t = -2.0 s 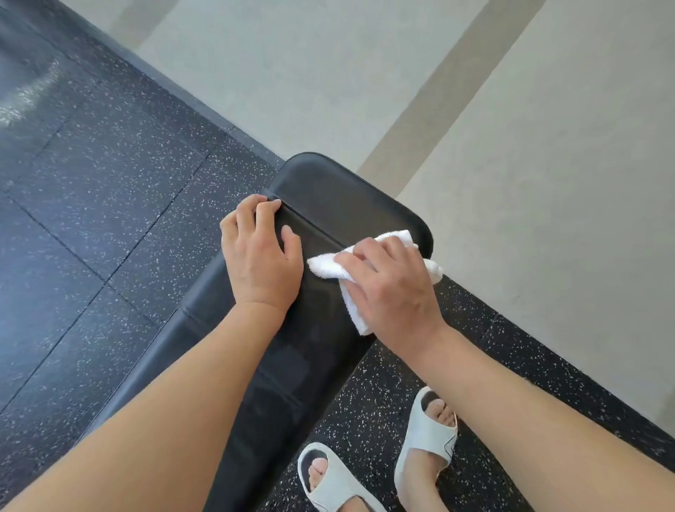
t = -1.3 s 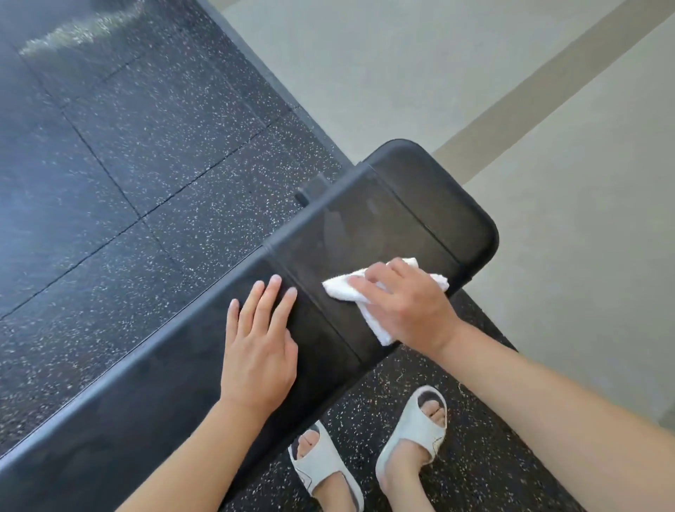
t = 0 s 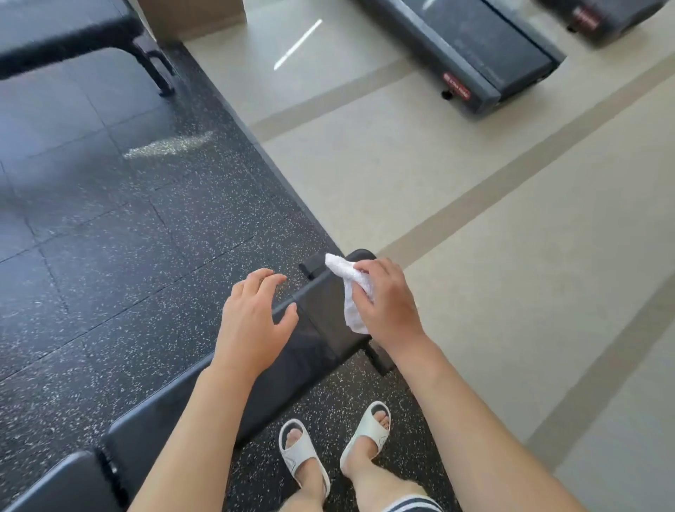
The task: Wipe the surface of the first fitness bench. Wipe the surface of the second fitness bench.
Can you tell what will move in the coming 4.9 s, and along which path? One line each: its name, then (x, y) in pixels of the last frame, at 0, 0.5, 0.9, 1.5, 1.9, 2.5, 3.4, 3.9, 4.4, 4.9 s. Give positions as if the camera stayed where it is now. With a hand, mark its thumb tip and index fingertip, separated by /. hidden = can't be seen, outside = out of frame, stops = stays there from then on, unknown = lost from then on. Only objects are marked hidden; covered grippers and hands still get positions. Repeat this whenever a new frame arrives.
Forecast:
white cleaning cloth: (355, 287) (408, 201) (578, 123) (593, 247) hidden hidden hidden hidden hidden hidden
left hand: (291, 307)/(282, 280) (265, 228)/(248, 183) (379, 143)/(344, 84) outside/(243, 478) unknown
right hand: (359, 283)/(357, 270) (401, 179)/(415, 163) (581, 87)/(587, 70) (599, 218)/(586, 174) unknown

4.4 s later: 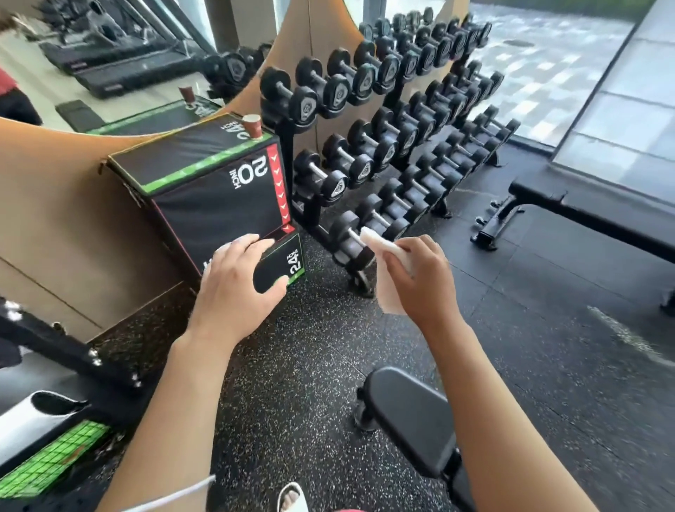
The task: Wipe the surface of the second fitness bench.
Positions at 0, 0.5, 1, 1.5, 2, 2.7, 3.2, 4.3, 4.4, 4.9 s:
white cleaning cloth: (389, 268) (362, 228) (398, 175) (404, 153) (403, 120) (496, 113) (547, 107) (585, 72) (592, 72) (634, 72)
left hand: (284, 276)/(270, 241) (264, 236)/(256, 209) (326, 172)/(321, 151) (341, 143)/(339, 127) (346, 111)/(347, 95) (443, 102)/(446, 89) (495, 97)/(498, 84) (549, 63)/(551, 53) (555, 63)/(558, 54) (594, 62)/(592, 54)
right hand: (387, 253)/(391, 251) (360, 215)/(367, 214) (399, 163)/(402, 164) (404, 143)/(408, 145) (405, 111)/(409, 113) (500, 106)/(502, 107) (552, 100)/(555, 102) (587, 64)/(592, 67) (594, 65)/(598, 67) (636, 64)/(639, 69)

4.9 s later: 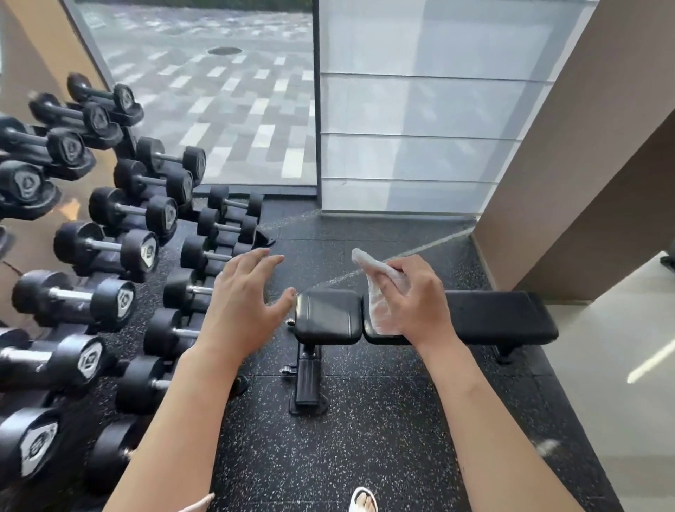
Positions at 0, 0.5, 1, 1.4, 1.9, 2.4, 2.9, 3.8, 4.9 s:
white cleaning cloth: (383, 288) (362, 249) (310, 221) (314, 238) (304, 270) (306, 304) (305, 300) (310, 292) (328, 326)
left hand: (291, 288)/(279, 256) (291, 247)/(281, 224) (262, 211)/(259, 197) (273, 239)/(272, 231) (281, 286)/(281, 280) (289, 308)/(289, 302) (291, 311)/(292, 305) (301, 324)/(297, 312) (309, 301)/(311, 292)
right hand: (377, 272)/(386, 273) (359, 237)/(364, 238) (308, 212)/(312, 213) (312, 233)/(314, 231) (300, 264)/(301, 263) (301, 302)/(302, 300) (300, 297)/(303, 296) (304, 285)/(306, 285) (325, 324)/(325, 325)

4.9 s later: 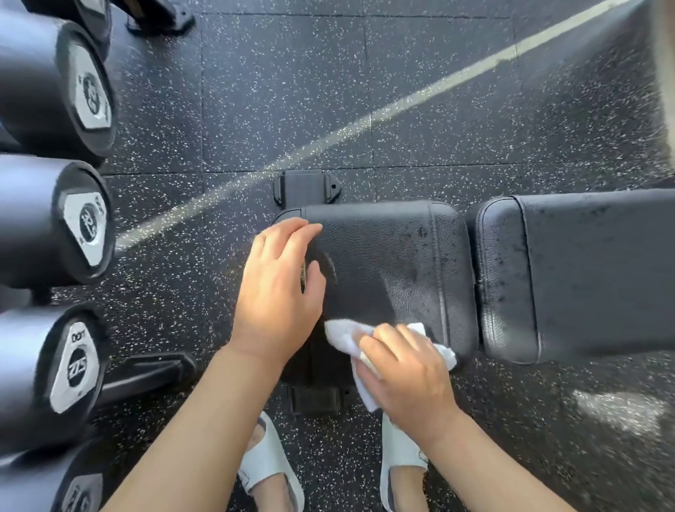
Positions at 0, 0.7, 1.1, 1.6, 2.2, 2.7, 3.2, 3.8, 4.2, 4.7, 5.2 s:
white cleaning cloth: (380, 354) (429, 219) (404, 216) (410, 338) (391, 370) (366, 326) (427, 231) (429, 288) (350, 215) (309, 207) (440, 217)
left hand: (307, 265)/(311, 229) (316, 276)/(318, 240) (316, 279)/(319, 241) (317, 279)/(317, 240) (318, 278)/(319, 240) (318, 276)/(320, 241) (316, 276)/(320, 240) (314, 275)/(317, 240) (316, 282)/(319, 243) (316, 281)/(317, 246) (371, 260)/(345, 230)
right hand: (367, 341)/(371, 350) (422, 196)/(428, 198) (386, 198)/(391, 196) (408, 319)/(402, 312) (383, 355)/(384, 345) (362, 308)/(362, 308) (422, 205)/(428, 207) (419, 271)/(419, 267) (333, 192)/(339, 194) (277, 191)/(290, 194) (429, 207)/(424, 202)

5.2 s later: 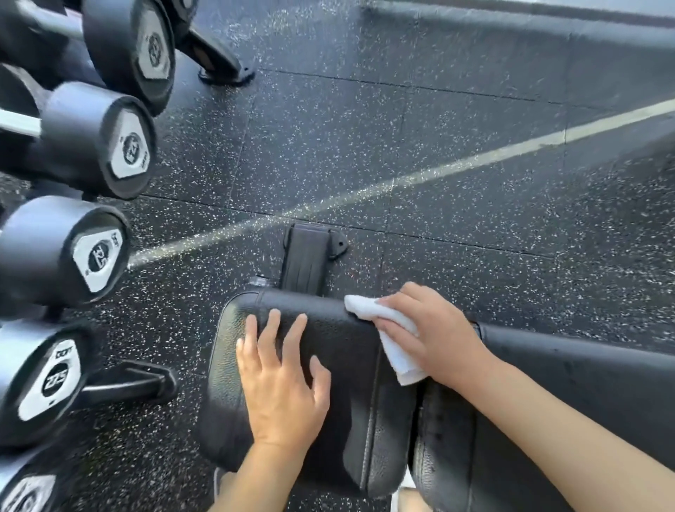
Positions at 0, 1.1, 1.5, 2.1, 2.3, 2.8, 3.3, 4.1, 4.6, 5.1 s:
white cleaning cloth: (390, 333) (316, 298) (303, 298) (232, 303) (202, 345) (214, 336) (211, 342) (224, 435) (326, 373) (373, 406)
left hand: (312, 360)/(298, 321) (312, 364)/(294, 322) (311, 363)/(297, 325) (242, 432)/(240, 391) (224, 451)/(219, 408) (217, 468)/(214, 427) (219, 490)/(210, 450) (164, 437)/(172, 414) (238, 369)/(250, 350) (288, 362)/(305, 327)
right hand: (379, 321)/(381, 311) (294, 273)/(306, 293) (283, 280)/(291, 293) (199, 295)/(219, 296) (178, 362)/(194, 346) (183, 346)/(209, 336) (178, 357)/(208, 342) (210, 433)/(218, 427) (315, 363)/(322, 362) (362, 386)/(376, 390)

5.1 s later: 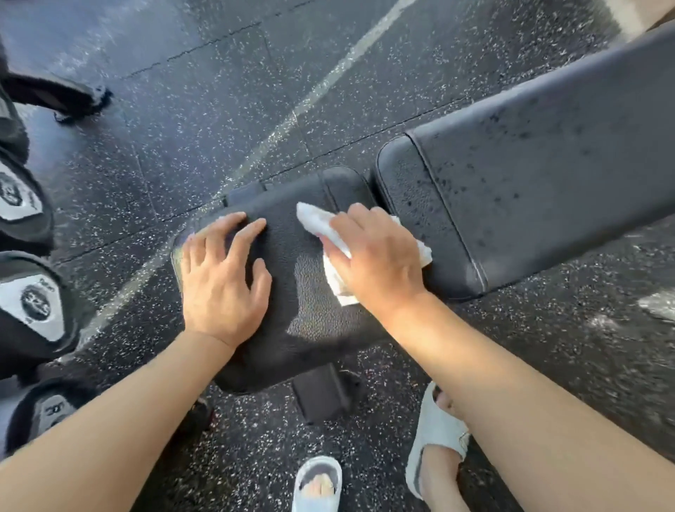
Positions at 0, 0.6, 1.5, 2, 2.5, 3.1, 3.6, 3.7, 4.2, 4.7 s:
white cleaning cloth: (353, 248) (352, 338) (354, 355) (271, 379) (375, 342) (347, 282) (347, 249) (362, 291) (311, 178) (366, 310)
right hand: (334, 239)/(346, 232) (344, 331)/(359, 325) (370, 347)/(374, 350) (310, 362)/(321, 363) (391, 342)/(391, 344) (342, 276)/(357, 273) (346, 254)/(354, 235) (357, 294)/(369, 280) (288, 158)/(300, 153) (365, 309)/(366, 286)

